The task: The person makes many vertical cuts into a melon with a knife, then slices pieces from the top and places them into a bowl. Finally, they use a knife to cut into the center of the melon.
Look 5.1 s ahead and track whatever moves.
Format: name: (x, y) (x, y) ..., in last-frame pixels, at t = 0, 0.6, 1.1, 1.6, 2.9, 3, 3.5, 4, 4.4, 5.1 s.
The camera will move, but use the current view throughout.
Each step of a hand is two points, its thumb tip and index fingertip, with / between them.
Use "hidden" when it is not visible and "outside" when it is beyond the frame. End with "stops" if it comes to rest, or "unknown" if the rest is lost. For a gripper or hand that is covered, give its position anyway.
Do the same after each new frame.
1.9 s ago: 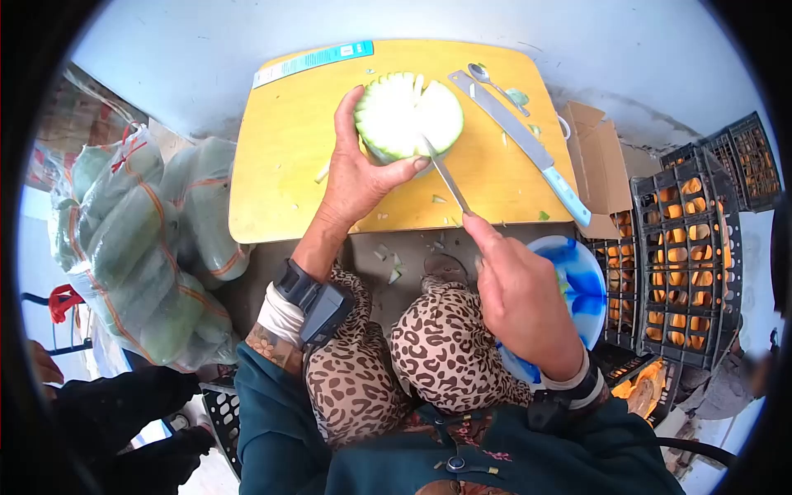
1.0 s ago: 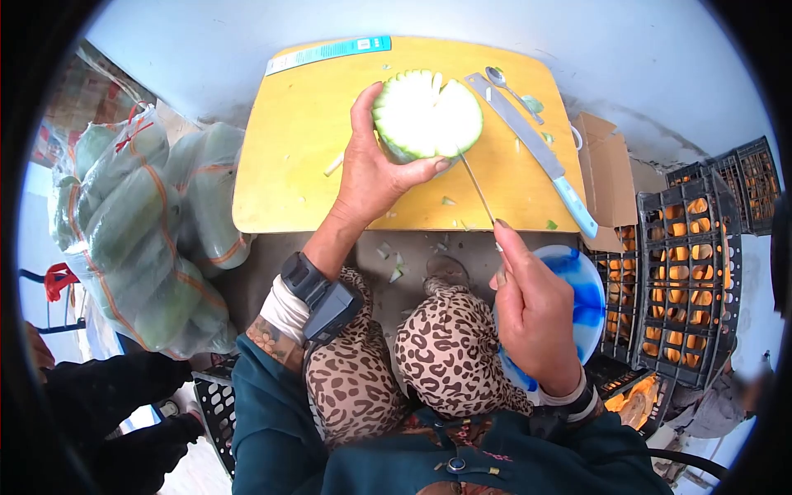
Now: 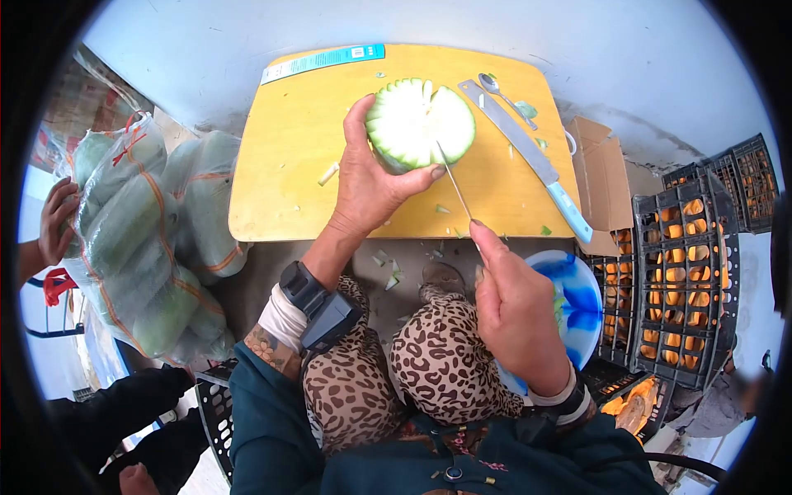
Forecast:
small carving knife: (463, 202) (458, 185) (462, 204) (485, 244) (468, 214) (464, 209) (463, 217) (457, 208) (452, 191) (476, 214)
left hand: (441, 171)/(373, 100) (439, 167)/(371, 98) (436, 169)/(369, 98) (429, 171)/(369, 94) (423, 176)/(375, 89) (423, 176)/(375, 89) (423, 174)/(376, 89) (424, 175)/(377, 90) (425, 174)/(377, 90) (428, 180)/(356, 87)
right hand: (482, 276)/(477, 224) (474, 247)/(472, 199) (485, 269)/(478, 224) (514, 307)/(502, 263) (492, 270)/(483, 224) (486, 266)/(478, 220) (482, 278)/(480, 231) (467, 283)/(476, 223) (465, 258)/(469, 203) (495, 281)/(493, 235)

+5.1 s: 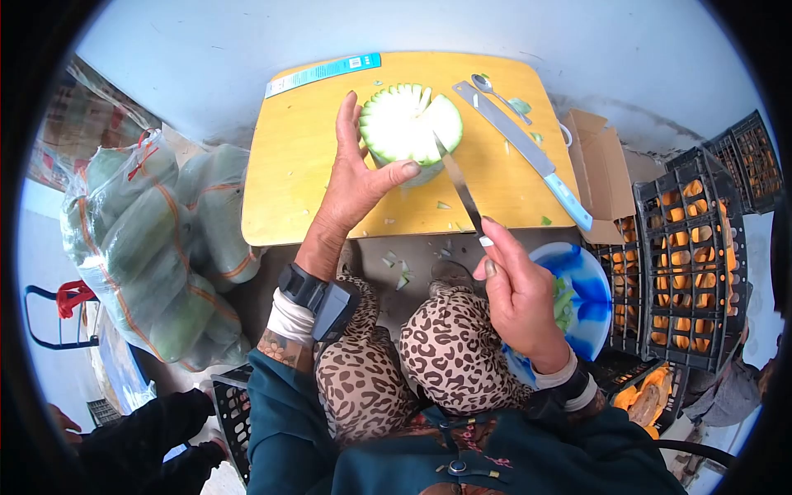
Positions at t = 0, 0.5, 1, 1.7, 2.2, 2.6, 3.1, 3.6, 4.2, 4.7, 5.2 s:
small carving knife: (469, 204) (470, 200) (470, 204) (461, 200) (458, 204) (455, 201) (454, 195) (454, 177) (447, 167) (447, 177) (465, 211)
left hand: (423, 176)/(352, 96) (423, 168)/(413, 151) (342, 150)/(329, 151) (412, 159)/(363, 101) stops
right hand: (492, 267)/(486, 223) (490, 261)/(486, 217) (490, 264)/(484, 221) (483, 268)/(472, 222) (481, 271)/(472, 225) (477, 271)/(468, 223) (480, 258)/(470, 212) (475, 244)/(469, 196) (472, 220)/(462, 182) (473, 234)/(461, 195) (484, 278)/(480, 232)

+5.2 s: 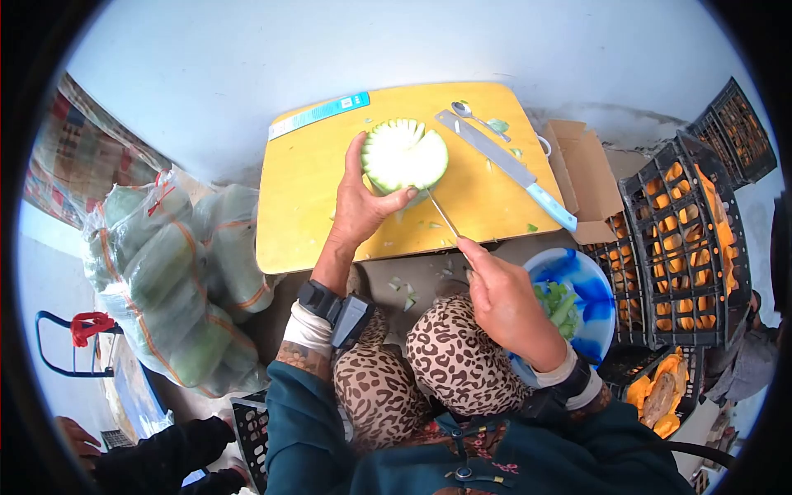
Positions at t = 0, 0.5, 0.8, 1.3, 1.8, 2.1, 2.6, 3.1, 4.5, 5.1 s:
small carving knife: (449, 224) (451, 218) (444, 221) (439, 221) (431, 211) (423, 199) (430, 235) (454, 267) (447, 220) (447, 221)
left hand: (413, 190)/(362, 137) (398, 187)/(354, 136) (395, 187)/(359, 140) (395, 188)/(360, 140) (393, 188)/(359, 139) (393, 186)/(360, 139) (395, 189)/(359, 137) (408, 191)/(353, 133) (414, 196)/(350, 137) (416, 192)/(354, 139)
right hand: (473, 280)/(464, 240) (477, 267)/(466, 228) (470, 269)/(459, 231) (462, 270)/(455, 230) (456, 266)/(446, 221) (443, 248)/(437, 205) (459, 281)/(448, 246) (490, 296)/(476, 274) (468, 271)/(458, 238) (466, 273)/(457, 237)

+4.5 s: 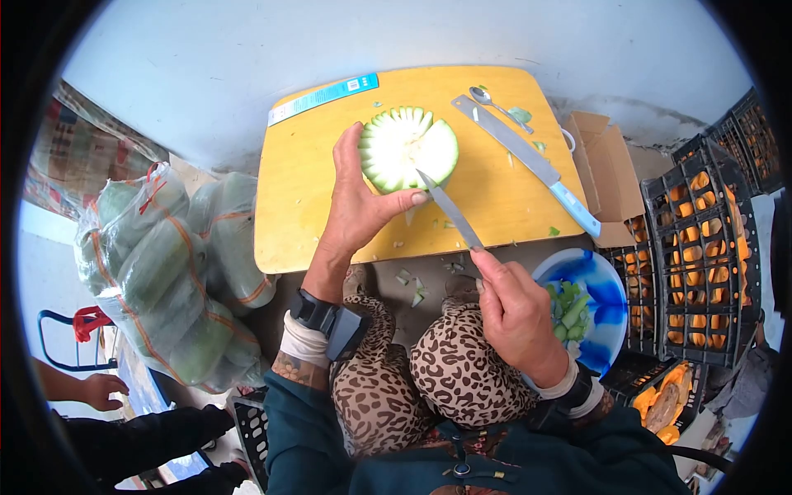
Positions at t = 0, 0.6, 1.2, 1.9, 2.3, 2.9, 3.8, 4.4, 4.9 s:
small carving knife: (464, 228) (464, 229) (474, 227) (476, 217) (469, 210) (465, 203) (466, 212) (466, 214) (484, 227)
right hand: (485, 286)/(477, 251) (483, 289)/(476, 250) (495, 279)/(489, 242) (509, 262)/(496, 230) (504, 252)/(490, 223) (491, 240)/(486, 214) (488, 250)/(482, 225) (494, 252)/(483, 222) (510, 272)/(502, 239)

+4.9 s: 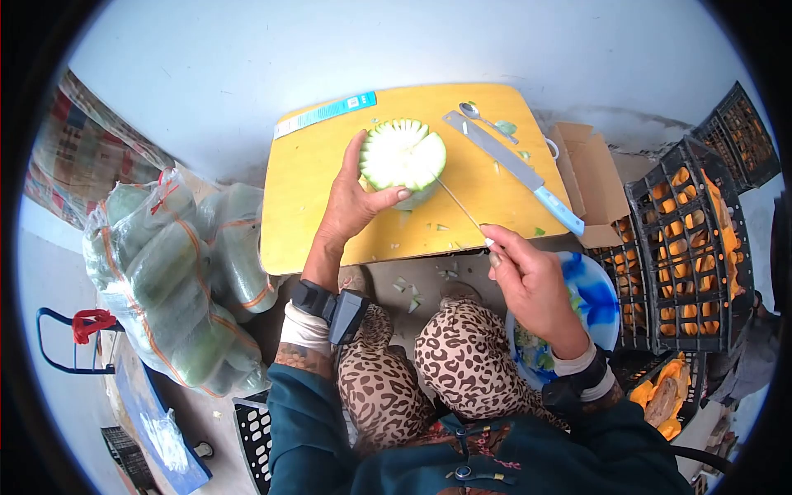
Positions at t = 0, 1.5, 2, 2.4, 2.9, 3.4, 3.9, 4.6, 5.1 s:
small carving knife: (473, 220) (453, 210) (446, 203) (452, 212) (452, 209) (449, 206) (460, 218) (466, 212) (456, 213)
right hand: (497, 259)/(488, 231) (471, 248)/(465, 223) (468, 234)/(456, 210) (480, 248)/(467, 218) (480, 238)/(464, 218) (472, 236)/(460, 210) (486, 245)/(468, 224) (490, 257)/(481, 229) (480, 253)/(472, 223)

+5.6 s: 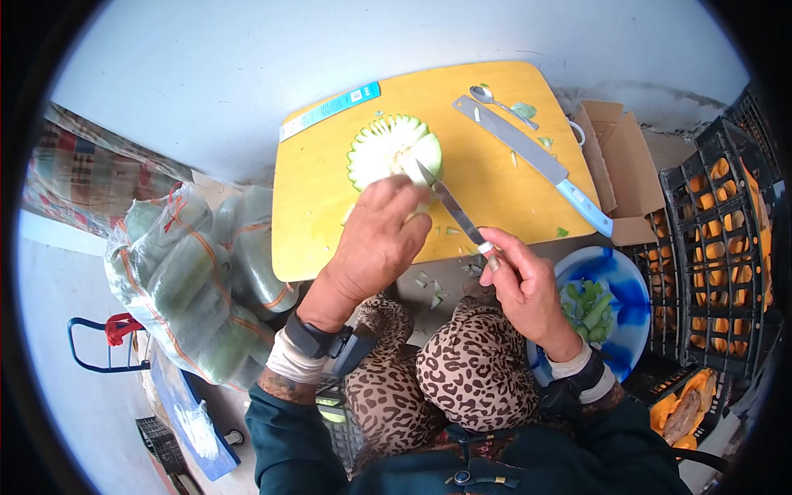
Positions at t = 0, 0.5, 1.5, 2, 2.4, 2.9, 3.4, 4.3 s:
small carving knife: (465, 223) (457, 228) (448, 234) (441, 230) (439, 230) (437, 225) (436, 218) (433, 204)
white melon wedge with green tip: (415, 176) (416, 241) stops
left hand: (420, 233)/(426, 219) (372, 221)/(334, 199) (388, 198)/(348, 148) (389, 196)/(351, 146) (389, 195)/(353, 145) (388, 196)/(352, 146) (389, 195)/(351, 144) (387, 184)/(351, 141)
right hand: (494, 262)/(483, 234) (489, 269)/(476, 240) (481, 281)/(467, 249) (470, 288)/(459, 253) (468, 287)/(456, 249) (477, 283)/(461, 246) (470, 275)/(458, 238) (462, 246)/(452, 216)

